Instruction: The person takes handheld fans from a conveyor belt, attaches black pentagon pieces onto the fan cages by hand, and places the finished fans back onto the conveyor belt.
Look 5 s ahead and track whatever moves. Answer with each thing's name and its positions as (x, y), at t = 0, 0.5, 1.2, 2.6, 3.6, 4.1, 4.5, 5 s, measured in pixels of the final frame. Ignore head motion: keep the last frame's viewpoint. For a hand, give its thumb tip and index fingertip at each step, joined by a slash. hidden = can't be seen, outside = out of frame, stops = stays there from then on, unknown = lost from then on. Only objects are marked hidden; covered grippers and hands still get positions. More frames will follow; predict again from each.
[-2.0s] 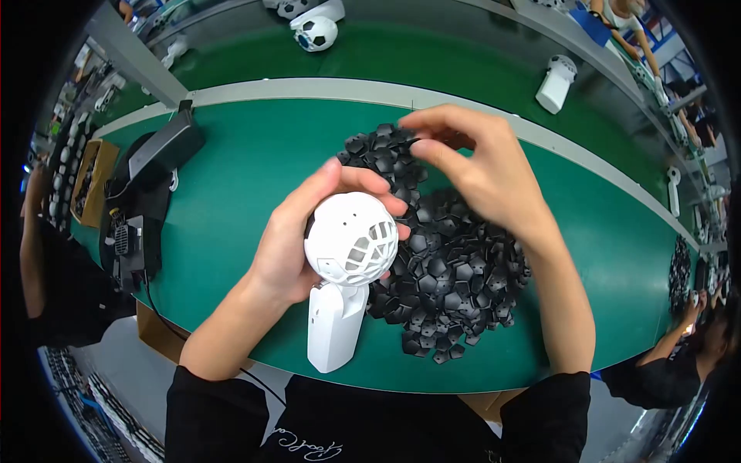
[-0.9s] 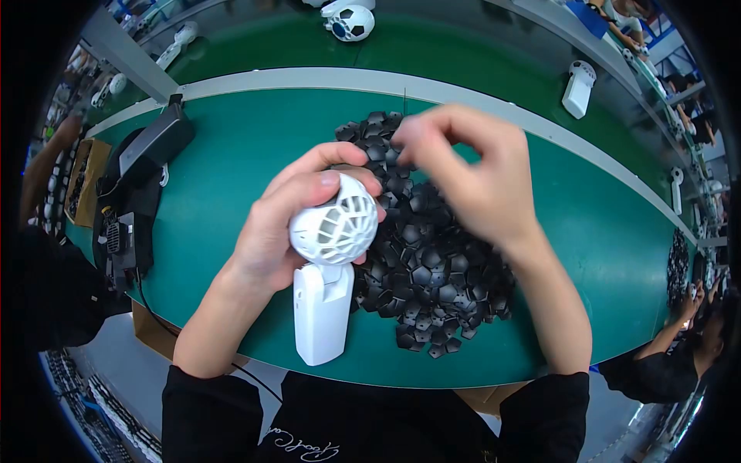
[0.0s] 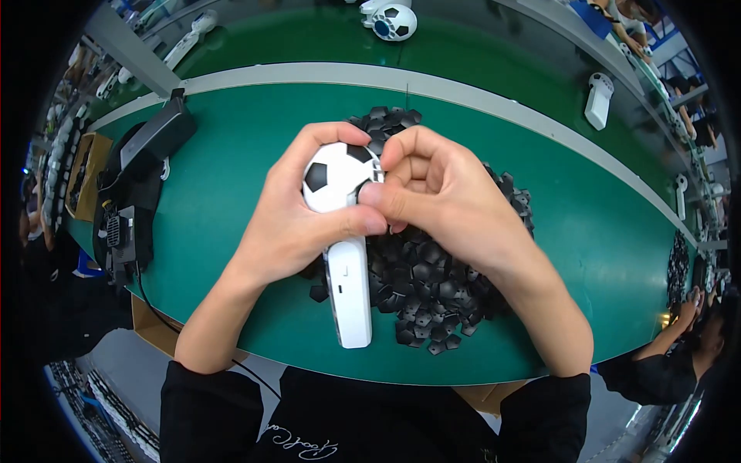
white handheld soccer-ball fan: (344, 231) (346, 227) (340, 225) (335, 221) (330, 213) (326, 216) (327, 218) (304, 232)
left hand: (388, 212)/(365, 140) (385, 197)/(359, 132) (370, 198)/(359, 128) (316, 123)/(352, 121) (306, 120)/(349, 114) (330, 150)/(352, 135) (328, 151)/(355, 144) (310, 117)/(357, 126)
right hand: (371, 190)/(383, 170) (368, 184)/(387, 182) (414, 156)/(427, 148) (384, 144)/(365, 130) (360, 147)/(359, 126) (426, 150)/(426, 141) (420, 167)/(419, 153) (384, 173)/(376, 155)

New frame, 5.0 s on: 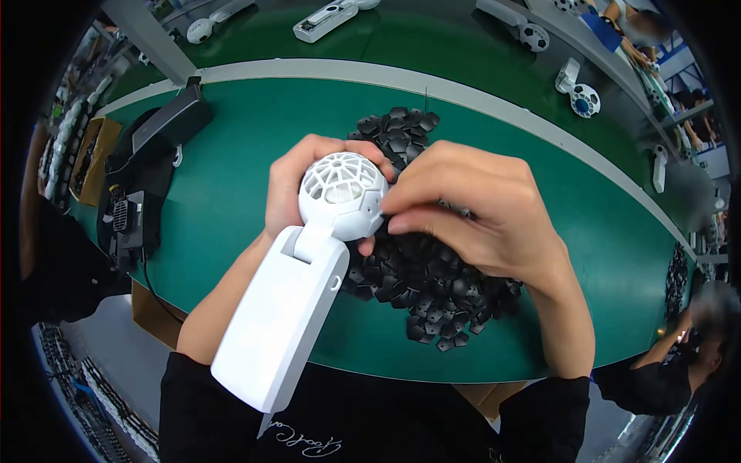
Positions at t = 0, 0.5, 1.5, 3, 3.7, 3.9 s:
white handheld soccer-ball fan: (310, 255) (321, 260) (519, 24) stops
white handheld soccer-ball fan: (579, 93) (579, 93) (596, 96) (302, 206) (290, 197) (289, 198)
black pentagon piece: hidden hidden hidden (358, 150) (315, 180) (305, 186)
left hand: (326, 139)/(377, 155) (347, 150)/(391, 171) (329, 166)/(341, 146) (286, 167)/(334, 139) (320, 189)/(319, 119) (316, 195)/(315, 124)
right hand: (401, 217)/(394, 200) (393, 230)/(396, 193) (592, 101)/(608, 99) (362, 142)/(369, 141) (354, 151)/(362, 179) (453, 144)/(465, 150)

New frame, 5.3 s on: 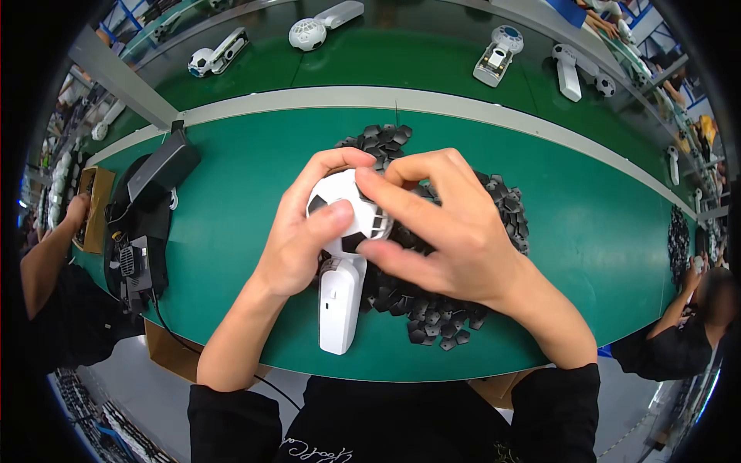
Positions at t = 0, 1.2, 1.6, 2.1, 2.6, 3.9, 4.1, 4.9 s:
white handheld soccer-ball fan: (345, 251) (342, 254) (326, 259) (327, 268) (333, 262) (340, 270) (333, 268) (317, 272)
left hand: (353, 204)/(366, 161) (296, 179)/(358, 161) (295, 209)/(339, 167) (307, 237)/(333, 163) (318, 235)/(339, 167) (281, 169)/(345, 162) (267, 168)/(325, 156) (245, 180)/(314, 164)
right hand: (380, 243)/(367, 184) (380, 194)/(369, 168) (365, 237)/(351, 198) (369, 223)/(351, 191) (363, 257)/(346, 185) (402, 188)/(407, 179) (354, 214)/(367, 197) (348, 203)/(357, 220)

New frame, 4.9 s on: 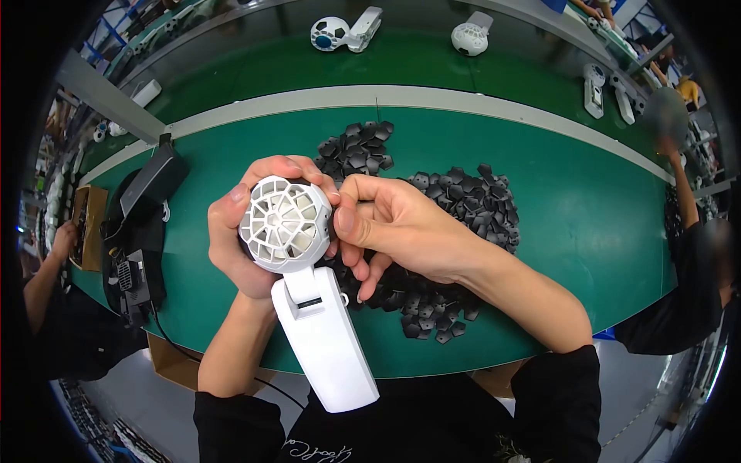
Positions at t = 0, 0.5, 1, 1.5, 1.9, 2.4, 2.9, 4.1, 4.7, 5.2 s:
white handheld soccer-ball fan: (303, 281) (330, 250) (555, 59) (576, 76) stops
white fan with blue cap and open handle: (594, 90) (594, 90) (594, 90) (611, 80) (240, 218) (283, 249) (306, 262) (271, 226) (278, 219) (291, 229)
white handheld fan with lattice cage: (471, 35) (471, 35) (471, 35) (471, 35) (471, 35) (594, 103) (642, 183) hidden hidden hidden
black pentagon piece: hidden hidden hidden hidden hidden hidden hidden (313, 176) (291, 208) (289, 218)
left hand: (227, 192)/(294, 172) (204, 189)/(277, 141) (297, 175)/(297, 156) (299, 177)/(302, 161) (169, 182)/(193, 127) (249, 215)/(288, 174) (275, 205)/(322, 178) (242, 161)/(285, 156) (308, 214)/(286, 155) (290, 174)/(315, 167)
right hand: (330, 210)/(343, 226) (339, 233)/(344, 186) (542, 63)/(558, 58) (601, 92)/(613, 93) (404, 96)/(409, 76) (578, 127)/(597, 114) (510, 134)/(515, 118) (312, 179)/(307, 168) (340, 150)/(344, 143) (350, 165)/(350, 156)

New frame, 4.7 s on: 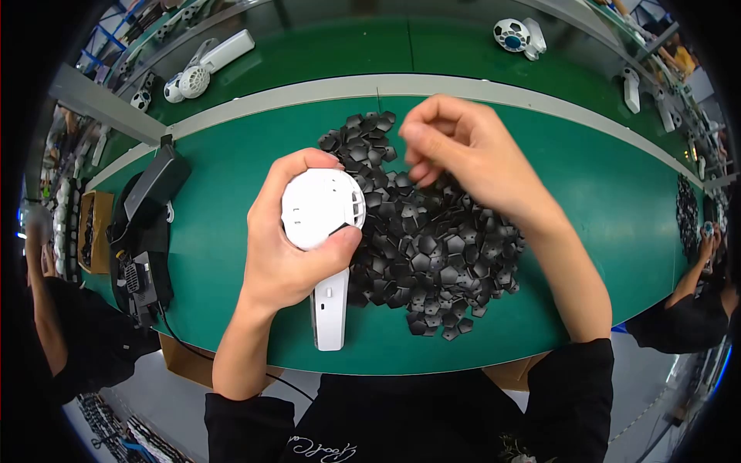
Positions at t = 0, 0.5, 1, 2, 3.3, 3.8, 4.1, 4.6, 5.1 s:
white fan with blue cap and open handle: (325, 245) (342, 257) (330, 255) (338, 234) (330, 223) (316, 237) (315, 243) (322, 245) (237, 181)
black pentagon piece: (342, 230) (338, 242) (302, 242) hidden hidden hidden hidden hidden hidden
left hand: (363, 239)/(332, 162) (342, 189)/(366, 176) (318, 181)/(359, 182) (300, 161)/(346, 155) (297, 194)/(330, 172) (281, 145)/(333, 141) (299, 150)/(344, 148) (300, 150)/(350, 150) (187, 169)/(202, 127)
right hand: (404, 158)/(406, 149) (409, 175)/(408, 163) (426, 145)/(421, 133) (374, 170)/(360, 155) (447, 132)/(443, 122) (401, 172)/(393, 159) (363, 198)/(353, 185) (362, 189)/(371, 171) (284, 261)/(251, 134)

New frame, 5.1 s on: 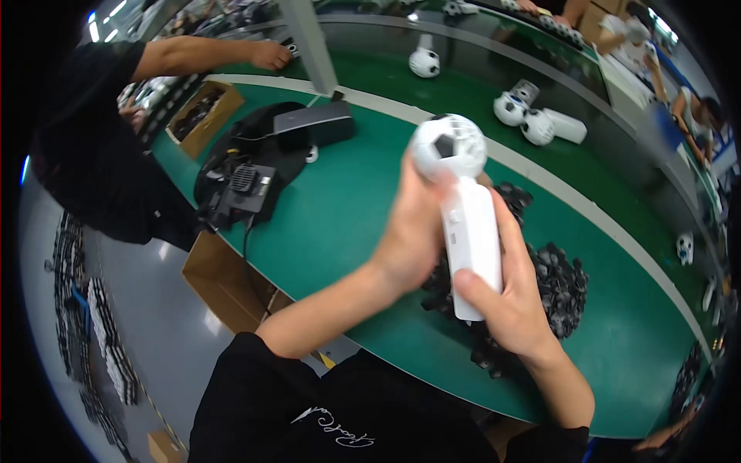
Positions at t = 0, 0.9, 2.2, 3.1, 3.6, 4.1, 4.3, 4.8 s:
white fan with blue cap and open handle: (461, 203) (264, 95) (251, 110) stops
white handheld soccer-ball fan: hidden hidden (469, 191) (443, 251) (436, 258) (431, 258) (431, 255) (439, 243)
left hand: (433, 162)/(437, 133) (253, 111)/(257, 89) (495, 250)/(486, 175) (437, 196)/(482, 213) (446, 193)/(469, 205) (447, 201)/(465, 212) (444, 197)/(464, 207) (448, 186)/(460, 187)
right hand: (443, 281)/(500, 183) (658, 246)/(658, 241) (567, 207)/(550, 197) (498, 217)/(500, 206) (463, 233)/(466, 201) (502, 225)/(505, 214) (508, 228)/(512, 226) (468, 236)/(474, 233)

